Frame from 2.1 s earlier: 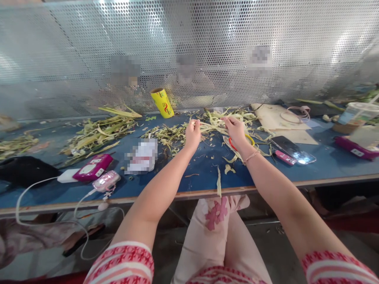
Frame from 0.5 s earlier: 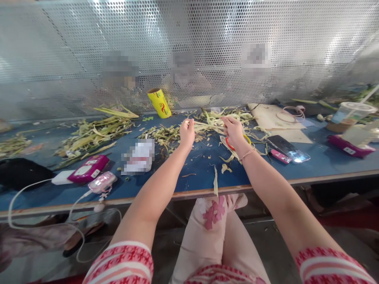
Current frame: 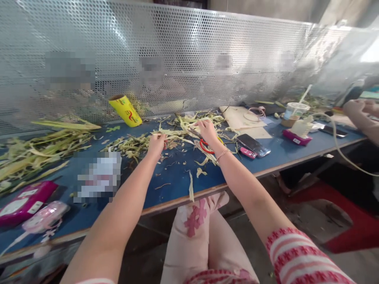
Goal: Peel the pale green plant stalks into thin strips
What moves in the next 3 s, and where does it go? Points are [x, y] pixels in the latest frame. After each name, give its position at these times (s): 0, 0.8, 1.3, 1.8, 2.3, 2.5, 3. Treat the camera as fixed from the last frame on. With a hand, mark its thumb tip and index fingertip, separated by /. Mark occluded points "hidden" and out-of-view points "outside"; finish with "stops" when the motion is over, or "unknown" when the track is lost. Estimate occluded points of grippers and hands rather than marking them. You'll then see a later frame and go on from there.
left hand: [164, 134]/[165, 136] [194, 154]/[194, 142] [189, 147]/[192, 139] [191, 149]/[193, 140] [194, 153]/[195, 149] [195, 152]/[196, 149] [179, 135]/[181, 131]
right hand: [197, 121]/[193, 127] [189, 142]/[180, 136] [189, 142]/[181, 141] [190, 136]/[181, 136] [176, 138]/[177, 133] [179, 134]/[180, 132] [184, 126]/[185, 126]

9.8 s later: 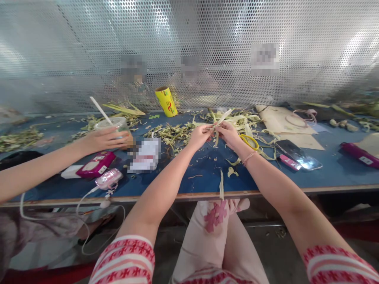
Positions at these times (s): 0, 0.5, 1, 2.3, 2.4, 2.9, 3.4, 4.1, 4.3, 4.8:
left hand: [213, 131]/[214, 131] [211, 124]/[214, 123] [214, 129]/[213, 131] [209, 126]/[206, 128] [209, 126]/[208, 128] [214, 134]/[216, 134] stops
right hand: [212, 126]/[214, 125] [212, 128]/[215, 126] [211, 129]/[213, 128] [212, 135]/[212, 129] [211, 136]/[211, 131] [214, 127]/[214, 130] [216, 124]/[214, 133] [217, 124]/[215, 125] [217, 126]/[213, 123] [216, 130]/[206, 127]

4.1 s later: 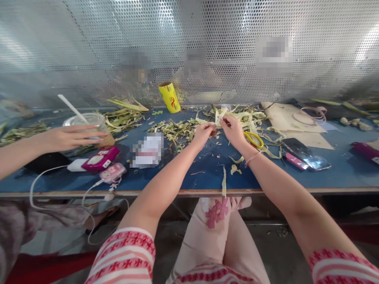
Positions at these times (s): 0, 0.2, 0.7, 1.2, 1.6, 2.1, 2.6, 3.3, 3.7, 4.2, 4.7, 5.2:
left hand: [216, 126]/[215, 130] [217, 127]/[217, 132] [217, 126]/[217, 130] [211, 115]/[214, 127] [214, 120]/[214, 129] [222, 126]/[220, 134] [220, 128]/[218, 131] [216, 130]/[217, 128] [221, 131]/[221, 127] [221, 130]/[220, 127] [217, 126]/[217, 119] [221, 132]/[220, 124]
right hand: [221, 120]/[218, 122] [221, 123]/[217, 119] [219, 127]/[209, 123] [217, 127]/[209, 124] [219, 123]/[216, 127] [220, 119]/[220, 128] [220, 123]/[213, 121] [216, 127]/[211, 125] [218, 125]/[215, 120] [218, 122]/[211, 117] [224, 113]/[222, 124] [225, 117]/[225, 124]

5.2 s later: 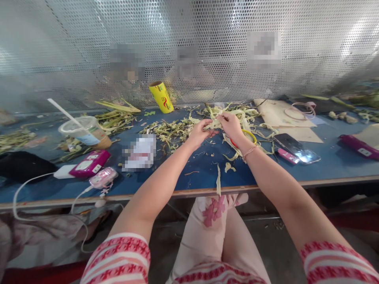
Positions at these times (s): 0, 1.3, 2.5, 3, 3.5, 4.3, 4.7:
left hand: [214, 131]/[213, 122] [200, 116]/[200, 124] unknown
right hand: [218, 116]/[218, 123] [214, 113]/[214, 120] [211, 120]/[209, 120] [216, 113]/[216, 120] [215, 113]/[214, 118] [222, 110]/[218, 111] [214, 113]/[213, 124]

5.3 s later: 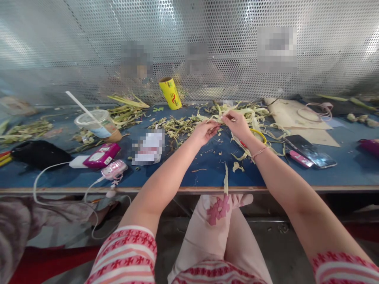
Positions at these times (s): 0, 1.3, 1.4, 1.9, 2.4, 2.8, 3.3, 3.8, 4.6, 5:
pale green plant stalk strip: [220, 121] [223, 118] [222, 118] [217, 119] stops
left hand: [218, 124]/[216, 122] [223, 121]/[223, 121] [221, 116]/[223, 122] [216, 114]/[214, 122] [212, 113]/[211, 119] [210, 110]/[208, 115] [208, 108]/[207, 114] [211, 110]/[209, 115] [215, 111]/[212, 117] [208, 108]/[208, 116]
right hand: [221, 116]/[220, 119] [225, 110]/[223, 116] [224, 111]/[222, 117] [219, 116]/[220, 121] [216, 119]/[218, 125] [214, 120]/[220, 125] [217, 115]/[220, 120] [219, 113]/[226, 120] stops

